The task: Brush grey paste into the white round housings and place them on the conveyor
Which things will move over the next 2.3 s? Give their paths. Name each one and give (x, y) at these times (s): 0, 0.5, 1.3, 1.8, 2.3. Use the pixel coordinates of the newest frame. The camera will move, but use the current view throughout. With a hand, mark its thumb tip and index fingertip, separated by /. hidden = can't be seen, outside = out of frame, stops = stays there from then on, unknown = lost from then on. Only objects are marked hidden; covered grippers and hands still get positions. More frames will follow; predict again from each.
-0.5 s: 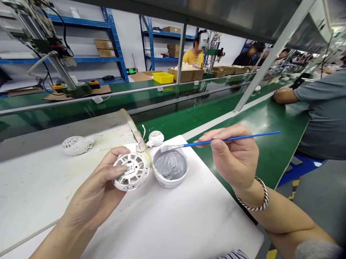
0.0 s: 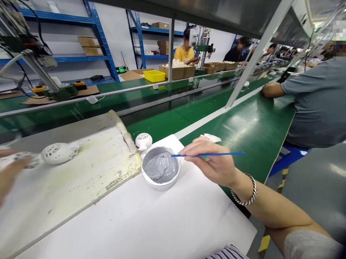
blue-handled paintbrush: (203, 155) (187, 163) (182, 143) (181, 142) (182, 139)
white round housing: (143, 141) (143, 141) (131, 149) (119, 158) (111, 164)
right hand: (187, 158)/(186, 158) (182, 160)/(176, 166) (180, 139)/(183, 141) (184, 135)/(186, 139) (186, 132)/(188, 136)

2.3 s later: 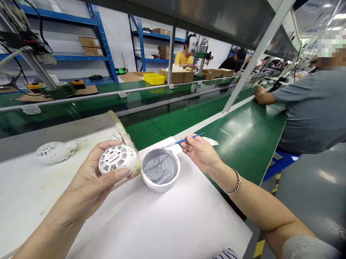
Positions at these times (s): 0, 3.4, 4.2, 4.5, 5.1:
blue-handled paintbrush: (182, 141) (182, 146) (182, 142) (167, 142) (177, 169)
white round housing: (52, 153) (74, 143) (121, 169) (121, 174) (125, 181)
left hand: (133, 166)/(120, 145) (81, 138)/(74, 128) (129, 170)/(122, 148) (134, 178)/(126, 154) (136, 188)/(129, 159)
right hand: (186, 134)/(187, 138) (185, 140)/(186, 142) (187, 135)/(189, 138) (174, 133)/(177, 136) (173, 171)/(175, 177)

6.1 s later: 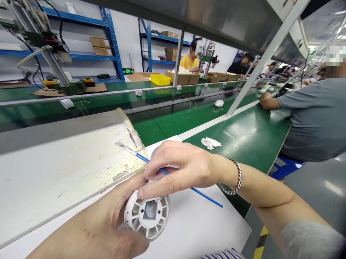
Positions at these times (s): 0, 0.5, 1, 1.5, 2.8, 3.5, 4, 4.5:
blue-handled paintbrush: (167, 173) (178, 181) (175, 182) (191, 145) (179, 134) (173, 143) (188, 144) (165, 174)
white round housing: (147, 212) (140, 180) (140, 180) (135, 174) (139, 172) (137, 176) (136, 177) hidden
left hand: (140, 239)/(160, 183) (156, 185)/(145, 154) (147, 179)/(142, 154) (120, 154)/(133, 152) (128, 154)/(139, 151) (134, 160)/(142, 151) (140, 169)/(142, 151) unknown
right hand: (155, 187)/(143, 189) (164, 175)/(155, 177) (168, 186)/(152, 182) (183, 148)/(179, 147) (186, 123)/(185, 130) (174, 138)/(176, 139) (188, 141)/(190, 140) (165, 177)/(149, 183)

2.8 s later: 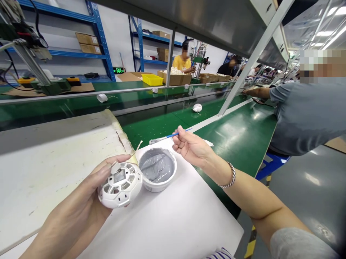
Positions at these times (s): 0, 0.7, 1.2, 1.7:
blue-handled paintbrush: (170, 136) (162, 148) (177, 149) (153, 184)
left hand: (112, 162)/(126, 157) (118, 169)/(129, 157) (125, 179)/(129, 157) unknown
right hand: (177, 125)/(177, 132) (162, 143)/(165, 143) (177, 146)/(179, 145) (152, 188)/(133, 196)

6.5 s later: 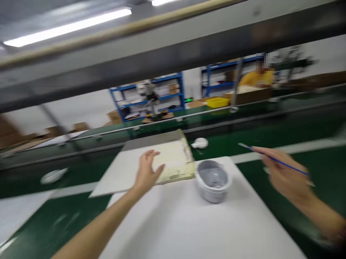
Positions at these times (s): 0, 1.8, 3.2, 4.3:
blue-handled paintbrush: (272, 158) (229, 168) (235, 166) (227, 159)
white round housing: (200, 143) (174, 150) (190, 153) (185, 154)
left hand: (164, 164)/(161, 154) (175, 155)/(170, 146) (187, 159)/(181, 151) (175, 149)/(179, 150)
right hand: (264, 156)/(258, 150) (225, 169)/(221, 171) (229, 169)/(226, 167) (234, 152)/(236, 157)

